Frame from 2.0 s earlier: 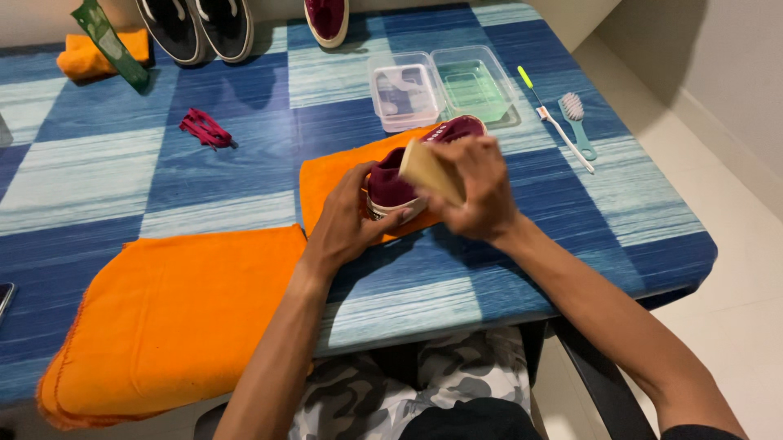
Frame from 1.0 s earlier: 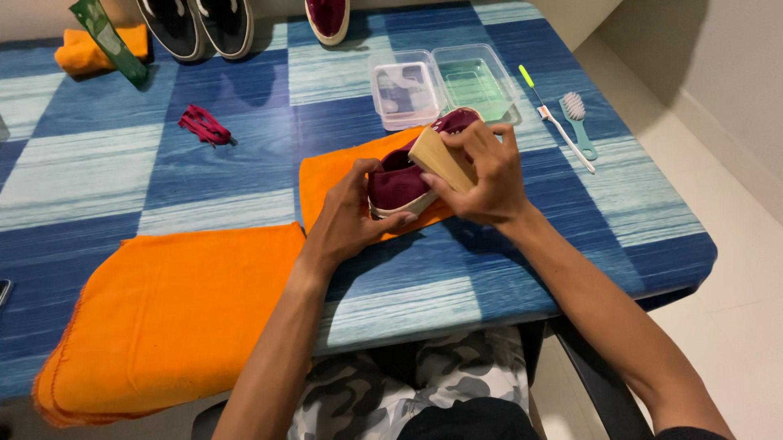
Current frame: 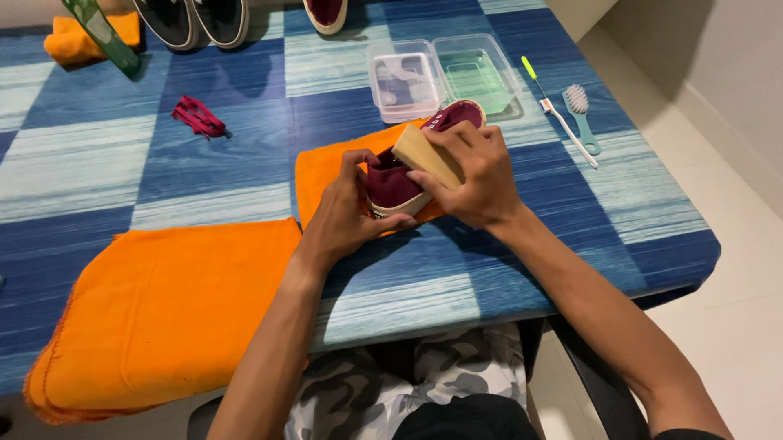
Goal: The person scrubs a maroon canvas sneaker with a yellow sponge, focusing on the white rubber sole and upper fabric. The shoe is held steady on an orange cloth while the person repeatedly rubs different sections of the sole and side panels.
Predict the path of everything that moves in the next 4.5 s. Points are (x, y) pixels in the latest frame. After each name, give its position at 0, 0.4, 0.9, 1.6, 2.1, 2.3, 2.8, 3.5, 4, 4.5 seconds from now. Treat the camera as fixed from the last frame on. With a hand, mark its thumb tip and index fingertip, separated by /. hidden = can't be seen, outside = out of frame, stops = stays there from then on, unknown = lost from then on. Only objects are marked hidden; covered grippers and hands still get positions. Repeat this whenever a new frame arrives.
yellow-tan scrubbing block: (427, 158) (442, 156) (447, 146) (445, 154) (468, 124) (449, 162) (439, 165) (408, 195) (423, 183) (459, 158)
right hand: (408, 177)/(420, 131) (426, 180)/(431, 132) (434, 167)/(442, 119) (440, 177)/(437, 131) (464, 142)/(463, 98) (446, 185)/(436, 143) (432, 192)/(429, 143) (408, 214)/(392, 176) (425, 200)/(412, 167) (463, 172)/(453, 150)

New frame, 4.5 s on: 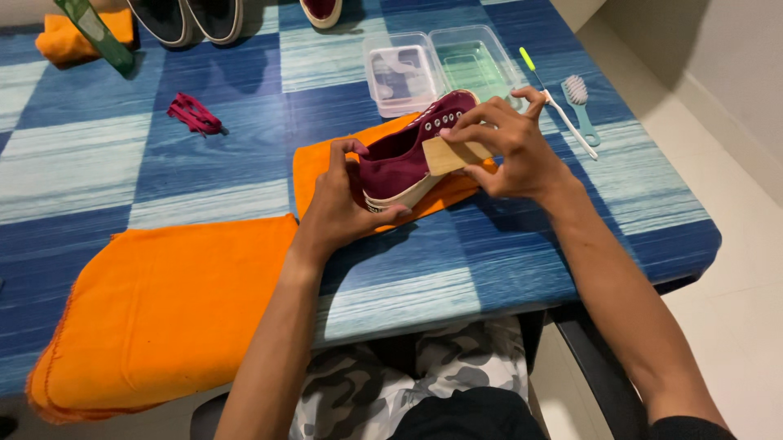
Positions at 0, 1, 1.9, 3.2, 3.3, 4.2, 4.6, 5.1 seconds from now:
maroon canvas sneaker: (417, 152) (413, 150) (402, 155) stops
yellow-tan scrubbing block: (458, 152) (440, 164) (442, 160) (416, 180) (426, 175) (481, 138) (450, 166) (463, 159)
left hand: (405, 214)/(366, 154) (402, 208)/(358, 149) (388, 195)/(341, 140) (390, 202)/(343, 142) stops
right hand: (462, 166)/(452, 143) (430, 187)/(429, 154) (434, 184)/(432, 153) (402, 205)/(403, 172) (413, 197)/(415, 169) (469, 159)/(478, 127) (444, 188)/(442, 161) (450, 182)/(454, 151)

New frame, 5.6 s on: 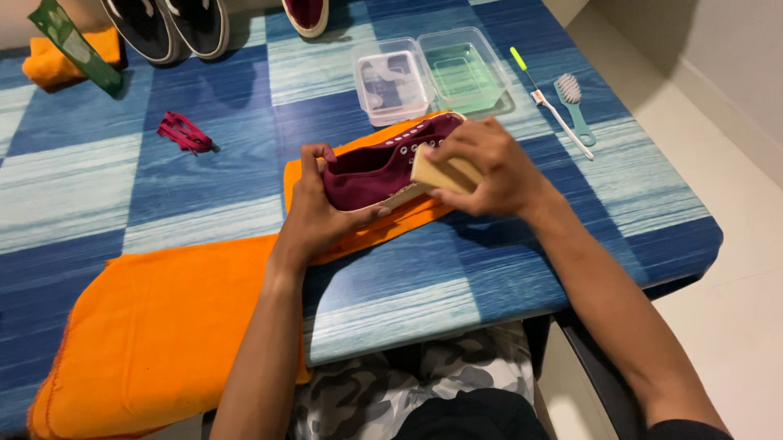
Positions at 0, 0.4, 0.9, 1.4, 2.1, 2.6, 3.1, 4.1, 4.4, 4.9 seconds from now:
yellow-tan scrubbing block: (445, 171) (469, 145) (434, 164) (393, 180) (408, 165) (397, 175) (403, 165) (419, 149) (429, 141) (437, 129)
right hand: (433, 194)/(435, 164) (453, 165)/(457, 134) (426, 179)/(418, 158) (385, 199)/(365, 174) (402, 172)/(383, 161) (401, 183)/(376, 177) (390, 186)/(383, 159) (406, 163)/(410, 127) (412, 147)/(423, 118) (419, 135)/(431, 104)

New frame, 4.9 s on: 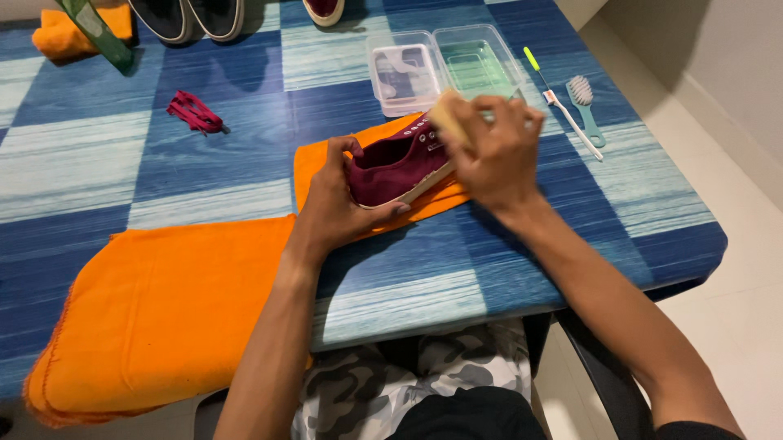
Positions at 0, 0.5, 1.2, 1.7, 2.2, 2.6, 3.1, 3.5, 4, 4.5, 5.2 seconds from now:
yellow-tan scrubbing block: (456, 123) (439, 148) (473, 124) (467, 129) (476, 125) (446, 142) (440, 142) (446, 139) (448, 141) (450, 135) (476, 129)
left hand: (403, 209)/(359, 153) (404, 208)/(360, 153) (408, 208)/(362, 158) (407, 210)/(360, 151) (405, 208)/(362, 149) (406, 208)/(361, 149) (406, 210)/(364, 151) (405, 210)/(365, 151) (405, 211)/(363, 152) (405, 210)/(364, 149) (405, 201)/(390, 163)
right hand: (438, 129)/(451, 98) (424, 170)/(417, 136) (473, 137)/(457, 117) (465, 140)/(456, 132) (467, 140)/(465, 121) (432, 159)/(436, 134) (421, 155)/(433, 128) (428, 152)/(437, 129) (430, 155)/(441, 128) (433, 148)/(444, 118) (461, 131)/(477, 112)

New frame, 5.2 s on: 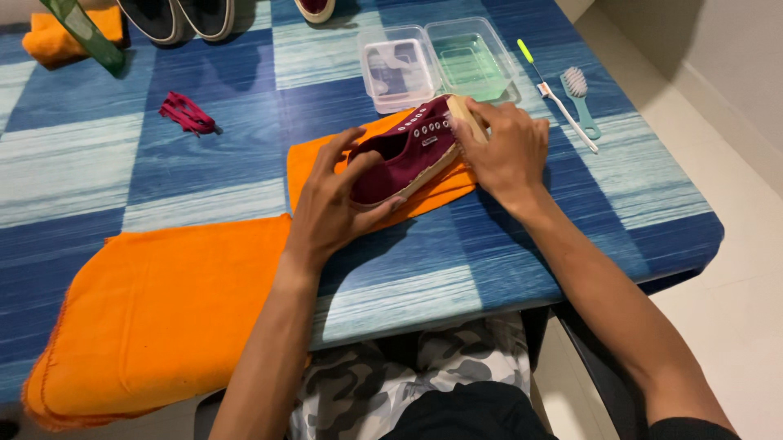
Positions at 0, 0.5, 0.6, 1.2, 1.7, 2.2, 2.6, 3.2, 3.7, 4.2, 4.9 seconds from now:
yellow-tan scrubbing block: (467, 122) (472, 118) (466, 115) (453, 125) (460, 126) (470, 128) (450, 148) (462, 141) (455, 150) (437, 167) (484, 106)
right hand: (453, 124)/(469, 105) (456, 121)/(470, 100) (452, 114)/(463, 93) (434, 128)/(440, 100) (444, 134)/(458, 110) (455, 134)/(473, 116) (438, 162)/(448, 137) (453, 159)/(458, 132) (448, 168)/(445, 143) (428, 187)/(426, 162) (470, 108)/(473, 81)

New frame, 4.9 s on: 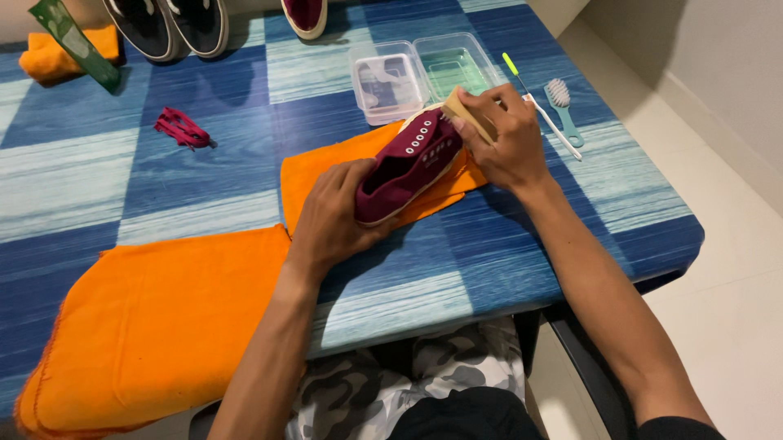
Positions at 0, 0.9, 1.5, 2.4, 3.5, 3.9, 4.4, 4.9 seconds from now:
yellow-tan scrubbing block: (471, 117) (478, 118) (495, 101) (444, 144) (489, 105) (417, 157) (452, 128) (439, 133)
left hand: (399, 217)/(379, 162) (394, 220)/(385, 168) (394, 218)/(390, 170) (409, 218)/(415, 192) (395, 220)/(379, 162) (395, 221)/(370, 161) (399, 220)/(382, 165) (397, 219)/(387, 165)
right hand: (458, 119)/(460, 95) (460, 125)/(469, 94) (480, 106)/(494, 75) (424, 157)/(428, 126) (474, 100)/(488, 78) (400, 178)/(406, 132) (433, 132)/(446, 102) (421, 148)/(430, 110)

